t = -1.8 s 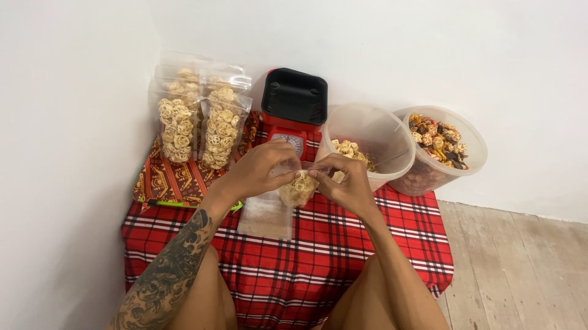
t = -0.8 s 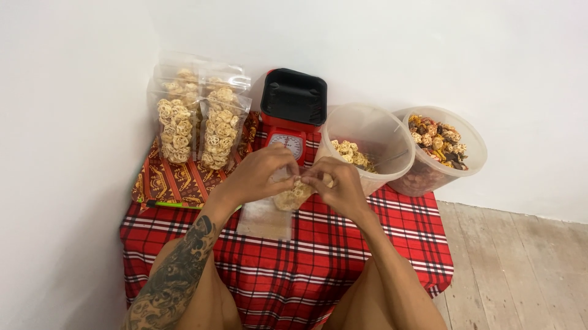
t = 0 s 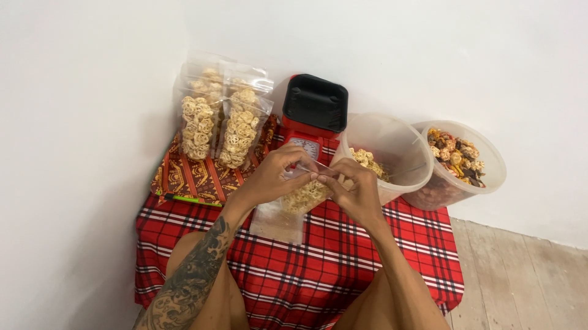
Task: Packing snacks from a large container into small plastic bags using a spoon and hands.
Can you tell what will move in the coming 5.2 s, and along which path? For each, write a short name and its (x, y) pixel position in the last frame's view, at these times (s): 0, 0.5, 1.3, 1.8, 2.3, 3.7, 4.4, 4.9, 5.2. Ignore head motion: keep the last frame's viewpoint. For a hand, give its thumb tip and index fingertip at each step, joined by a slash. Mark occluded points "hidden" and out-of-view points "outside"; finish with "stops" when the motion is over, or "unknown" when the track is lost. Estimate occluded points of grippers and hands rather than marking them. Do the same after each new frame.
clear zip bag filled with wheel snacks: (304, 192) (304, 188) (300, 196) (303, 197) (292, 181) (176, 135) (173, 141) stops
left hand: (317, 175)/(316, 175) (312, 168)/(312, 171) (310, 177)/(312, 178) (320, 187)/(318, 172) (305, 198)/(308, 167) (180, 137)/(154, 118) (165, 104)/(152, 115) (154, 115)/(139, 117) (152, 121)/(140, 119)
right hand: (318, 180)/(320, 178) (319, 178)/(320, 175) (317, 187)/(318, 183) (320, 182)/(321, 179) (319, 168)/(326, 160) (182, 133)/(191, 129) (172, 159)/(185, 142) (181, 152)/(188, 138) (175, 156)/(191, 136)

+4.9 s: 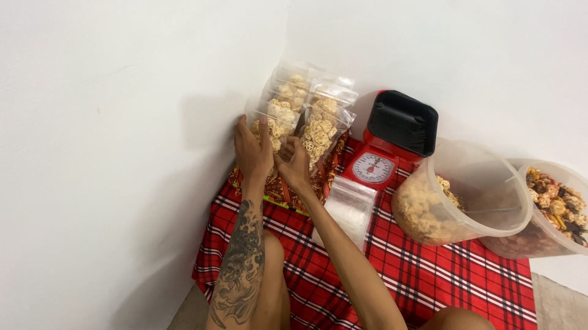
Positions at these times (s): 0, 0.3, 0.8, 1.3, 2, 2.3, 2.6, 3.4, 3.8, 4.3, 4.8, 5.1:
clear zip bag filled with wheel snacks: (268, 139) (272, 141) (277, 151) stops
clear zip bag, initially empty: (347, 209) (347, 209) (347, 209) (351, 226) (355, 227) (360, 227) (397, 205) (398, 189) (395, 190) (399, 195) (398, 202) (398, 202)
left hand: (264, 118)/(247, 117) (261, 123)/(249, 119) (335, 158)/(325, 167) (341, 199)/(349, 187) (349, 209)/(353, 195) (376, 202)/(374, 203) (398, 199)/(391, 187) (393, 205)/(392, 203) (389, 196)/(384, 199) (396, 202)/(383, 208) (394, 231)/(412, 170) (379, 235)/(405, 166)
right hand: (272, 154)/(280, 141) (269, 157)/(284, 140) (350, 179)/(346, 193) (387, 217)/(379, 208) (385, 214)/(382, 202) (386, 215)/(384, 207) (398, 202)/(394, 193) (398, 192)/(394, 188) (402, 198)/(396, 188) (393, 207)/(389, 198) (405, 206)/(401, 196) (411, 207)/(416, 198)

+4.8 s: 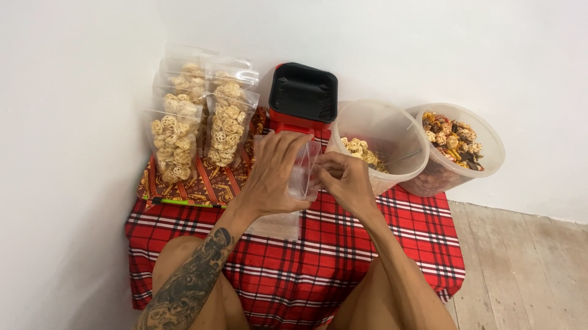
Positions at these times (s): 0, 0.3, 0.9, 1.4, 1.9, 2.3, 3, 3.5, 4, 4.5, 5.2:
clear zip bag, initially empty: (294, 171) (295, 170) (311, 168) (306, 165) (304, 171) (305, 166) (305, 167) (305, 167) (305, 168) (307, 168) (306, 162)
metal spoon: (401, 159) (401, 159) hidden hidden hidden hidden (389, 156) (376, 152) (378, 148) (397, 140) (340, 142)
left hand: (310, 198)/(311, 134) (300, 205)/(306, 132) (277, 193)/(295, 131) (263, 191)/(276, 133) (323, 205)/(325, 137) (318, 190)/(316, 136) (321, 190)/(314, 137) (322, 189)/(312, 138) (321, 190)/(312, 140) (325, 190)/(313, 142) (331, 186)/(313, 134)
right hand: (315, 171)/(311, 162) (321, 170)/(322, 161) (323, 170)/(326, 162) (329, 174)/(338, 161) (308, 179)/(319, 165) (384, 138)/(381, 130) (388, 141)/(386, 139) (380, 138)/(382, 140) (389, 133)/(383, 140) (430, 123)/(420, 128) (370, 125)/(359, 125)

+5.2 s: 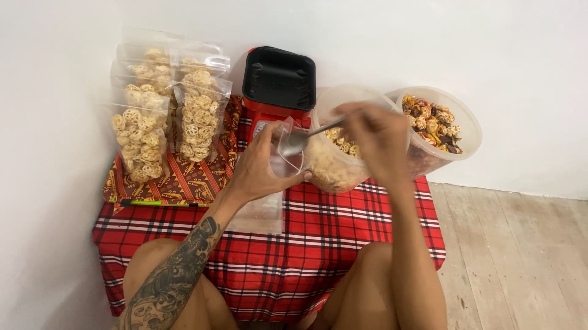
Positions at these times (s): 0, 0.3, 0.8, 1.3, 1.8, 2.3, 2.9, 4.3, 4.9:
metal spoon: (318, 131) (366, 127) (345, 137) (361, 135) (368, 132) (364, 127) (367, 108) (355, 134) (372, 128)
right hand: (348, 112)/(337, 113) (381, 107)/(378, 119) (348, 123)/(349, 127) (391, 119)/(382, 123) (399, 119)/(391, 123) (396, 108)/(390, 111) (418, 91)/(399, 98) (377, 115)/(367, 123) (413, 113)/(401, 120)

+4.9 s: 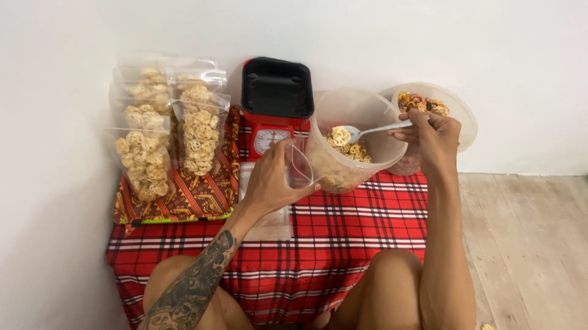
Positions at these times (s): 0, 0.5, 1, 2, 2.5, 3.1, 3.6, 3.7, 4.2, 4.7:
metal spoon: (378, 129) (315, 151) (373, 124) (368, 131) (330, 145) (371, 133) (358, 143) (358, 142) (365, 134) (373, 126)
left hand: (318, 188)/(296, 142) (322, 180)/(298, 128) (317, 180)/(293, 129) (318, 185)/(295, 133) (322, 183)/(298, 135) (320, 183)/(293, 132) (320, 184)/(292, 133) (320, 185)/(292, 133) (320, 185)/(292, 135) (320, 187)/(295, 137)
right hand: (416, 112)/(405, 119) (320, 139)/(314, 140) (396, 102)/(387, 112) (399, 111)/(389, 118) (358, 120)/(346, 124) (386, 111)/(380, 117) (360, 128)/(358, 135) (362, 128)/(359, 136) (390, 114)/(381, 120) (409, 108)/(398, 114)

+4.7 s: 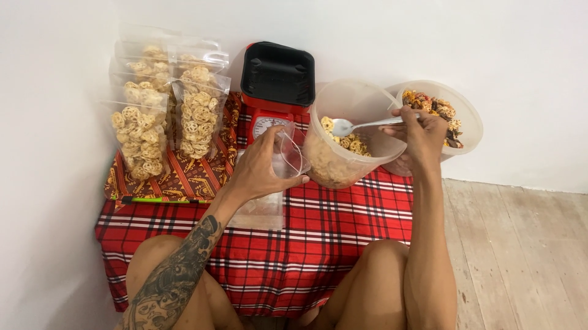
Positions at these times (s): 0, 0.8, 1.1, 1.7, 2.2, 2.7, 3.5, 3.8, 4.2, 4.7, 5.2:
metal spoon: (371, 124) (326, 129) (373, 117) (346, 138) (348, 134) (376, 124) (383, 126) (375, 140) (378, 114) (355, 130) (355, 134)
left hand: (308, 180)/(288, 127) (312, 167)/(284, 124) (306, 159)/(275, 115) (303, 162)/(274, 117) (302, 164)/(273, 118) (311, 174)/(287, 127) (309, 170)/(282, 118) (309, 171)/(282, 119) stops
right hand: (409, 108)/(397, 113) (354, 112)/(344, 111) (410, 94)/(399, 99) (355, 121)/(350, 128) (367, 113)/(358, 121) (419, 109)/(409, 112) (390, 115)/(383, 117) (375, 127)/(377, 136) (382, 105)/(382, 118) (353, 121)/(352, 123) (365, 118)/(358, 124)

